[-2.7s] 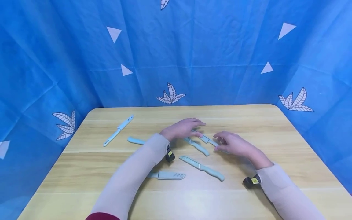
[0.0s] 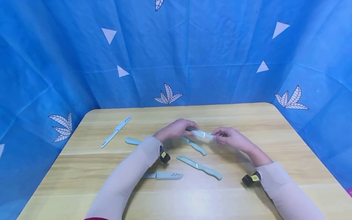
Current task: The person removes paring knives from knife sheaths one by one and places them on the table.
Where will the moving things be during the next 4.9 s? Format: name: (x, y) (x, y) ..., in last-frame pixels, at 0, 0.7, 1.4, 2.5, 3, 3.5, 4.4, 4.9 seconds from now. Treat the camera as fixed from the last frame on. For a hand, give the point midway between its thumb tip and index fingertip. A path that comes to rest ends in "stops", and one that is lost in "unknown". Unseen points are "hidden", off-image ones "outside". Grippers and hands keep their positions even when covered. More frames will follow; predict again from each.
paring knife with pale green slotted handle: (208, 136) (207, 142) (204, 145) (203, 146) (200, 145) (196, 145) (192, 145) (191, 146)
pale green slotted knife sheath: (197, 133) (196, 137) (192, 140) (191, 141) (188, 140) (183, 140) (180, 141) (178, 142)
left hand: (196, 133) (194, 138) (191, 141) (183, 132) (179, 132) (175, 132) stops
right hand: (211, 138) (207, 142) (202, 147) (200, 148) (198, 148) (194, 148) (190, 148) (189, 150)

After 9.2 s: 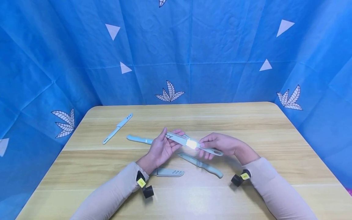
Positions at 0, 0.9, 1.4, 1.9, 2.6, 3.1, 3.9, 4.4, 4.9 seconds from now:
paring knife with pale green slotted handle: (198, 145) (201, 145) (203, 145) (204, 144) (208, 143) (214, 143) (220, 137) (226, 132) (232, 130)
pale green slotted knife sheath: (177, 138) (175, 136) (173, 135) (172, 134) (171, 133) (171, 132) (176, 132) (185, 130) (194, 127)
left hand: (170, 129) (169, 127) (167, 126) (166, 125) (165, 124) (164, 124) (170, 122) (180, 120) (190, 117)
right hand: (197, 150) (200, 149) (201, 148) (203, 147) (208, 146) (214, 146) (220, 141) (225, 136) (230, 133)

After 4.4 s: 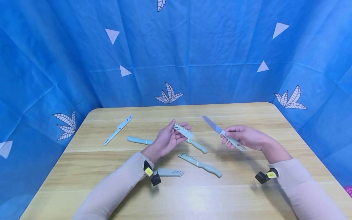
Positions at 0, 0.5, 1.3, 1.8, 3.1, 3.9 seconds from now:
paring knife with pale green slotted handle: (223, 133) (229, 131) (239, 128) (245, 127) (252, 127) (253, 131)
pale green slotted knife sheath: (184, 131) (193, 128) (203, 127) (211, 125) (225, 126) (234, 134)
left hand: (179, 121) (188, 118) (200, 117) (207, 117) (222, 118) (231, 126)
right hand: (223, 137) (228, 134) (237, 131) (242, 129) (250, 129) (251, 132)

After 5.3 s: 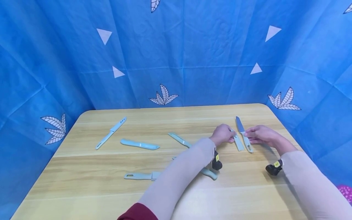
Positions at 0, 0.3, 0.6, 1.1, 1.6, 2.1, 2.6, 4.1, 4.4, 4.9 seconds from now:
left hand: (233, 136) (234, 137) (234, 137) (235, 136) (234, 131) (232, 129) (231, 128) (206, 118) (200, 118) (190, 123)
right hand: (243, 134) (242, 134) (242, 135) (243, 136) (244, 136) (243, 136) (244, 135) (233, 124) (226, 126) (215, 129)

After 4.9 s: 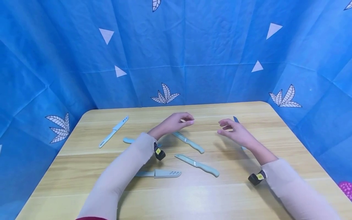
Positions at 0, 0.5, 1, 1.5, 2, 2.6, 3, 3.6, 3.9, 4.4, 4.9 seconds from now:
left hand: (192, 121) (182, 123) (178, 130) (177, 135) (178, 137) (177, 139) (177, 139) (175, 137) stops
right hand: (217, 127) (205, 130) (198, 134) (195, 140) (193, 147) (195, 148) (196, 146) (195, 145) (195, 143) (192, 140) (189, 141)

